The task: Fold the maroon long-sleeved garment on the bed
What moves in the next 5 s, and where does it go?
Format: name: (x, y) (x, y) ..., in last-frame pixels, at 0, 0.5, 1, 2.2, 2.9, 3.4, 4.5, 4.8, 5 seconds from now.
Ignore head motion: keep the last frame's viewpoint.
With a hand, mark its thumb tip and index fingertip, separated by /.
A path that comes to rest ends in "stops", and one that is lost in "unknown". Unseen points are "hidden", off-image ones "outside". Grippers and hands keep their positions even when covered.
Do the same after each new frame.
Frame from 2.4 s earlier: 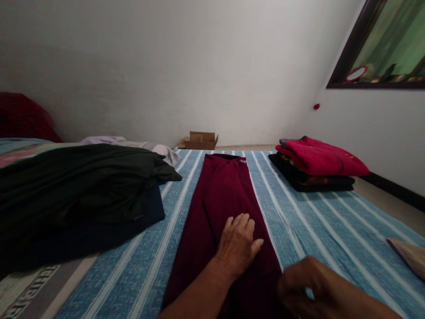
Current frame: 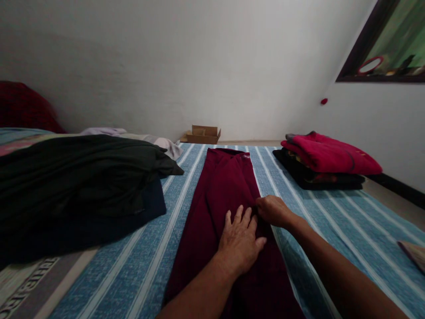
maroon long-sleeved garment: (227, 213) (227, 213) (228, 214) (224, 213) hidden hidden (231, 190) (228, 188) (227, 186)
left hand: (267, 238)/(259, 216) (267, 238)/(258, 217) (267, 239)/(251, 209) (264, 236)/(257, 209) unknown

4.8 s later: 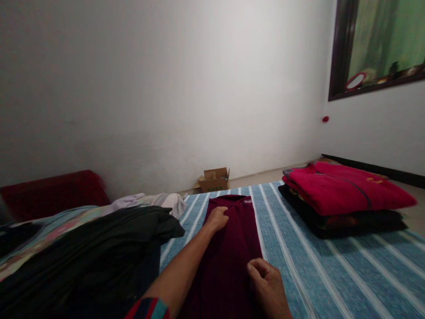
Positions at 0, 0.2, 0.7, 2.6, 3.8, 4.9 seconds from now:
left hand: (231, 215)/(230, 212) (237, 209)/(235, 206) (239, 205)/(238, 204) (242, 210)/(241, 205) (224, 216)/(223, 215) (222, 230)/(219, 230)
right hand: (248, 265)/(245, 276) (247, 263)/(245, 275) (246, 265)/(245, 276) (253, 273)/(250, 265) (260, 315)/(243, 291) outside/(244, 304)

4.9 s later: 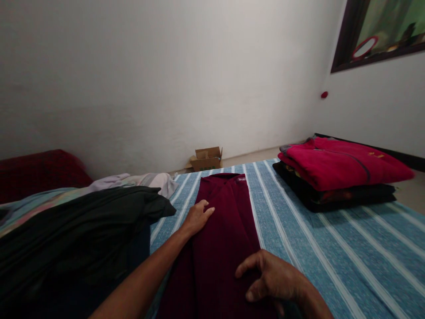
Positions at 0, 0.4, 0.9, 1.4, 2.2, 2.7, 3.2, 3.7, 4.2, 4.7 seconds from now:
maroon long-sleeved garment: (219, 237) (220, 237) (220, 237) (222, 238) (223, 242) (222, 242) (222, 241) (222, 244) (222, 263) (224, 273)
left hand: (212, 209)/(210, 209) (221, 210)/(218, 206) (240, 211)/(234, 201) (246, 205)/(237, 194) unknown
right hand: (254, 299)/(236, 278) (253, 305)/(236, 278) (252, 305)/(235, 279) (253, 305)/(235, 279) (252, 308)/(236, 280) (252, 308)/(236, 281) (253, 311)/(235, 280) (253, 310)/(235, 284) (253, 310)/(240, 282) (267, 315)/(256, 290)

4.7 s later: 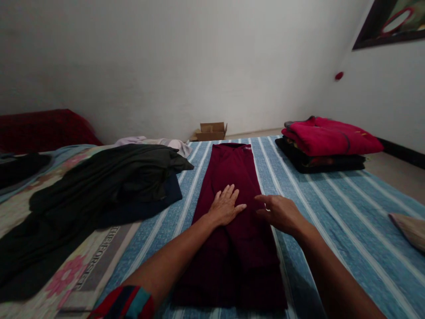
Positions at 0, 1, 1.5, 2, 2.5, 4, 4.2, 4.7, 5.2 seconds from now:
maroon long-sleeved garment: (231, 199) (231, 207) (230, 208) (231, 206) (232, 206) (232, 206) (233, 207) (231, 210) (232, 210)
left hand: (246, 205)/(238, 190) (261, 274)/(264, 244) (260, 281)/(264, 245) (261, 283)/(265, 244) (260, 282)/(265, 244) (260, 281)/(265, 245) (256, 284)/(263, 259) (195, 308)/(210, 282) (191, 312)/(215, 286)
right hand: (260, 211)/(253, 203) (277, 291)/(272, 300) (276, 286)/(273, 296) outside outside outside outside (266, 307)/(244, 278) (264, 302)/(242, 279)

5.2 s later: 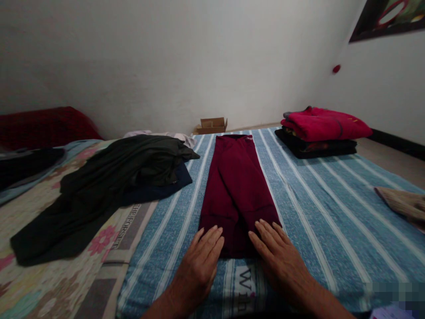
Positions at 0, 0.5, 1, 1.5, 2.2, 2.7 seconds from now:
left hand: (209, 259)/(226, 241) (207, 259)/(226, 241) (206, 255)/(225, 242) (214, 256)/(226, 238) (217, 246)/(230, 227) (216, 238)/(234, 210)
right hand: (267, 251)/(248, 235) (257, 250)/(243, 238) (254, 247)/(241, 232) (249, 239)/(241, 230) (246, 241)/(235, 225) (243, 228)/(232, 211)

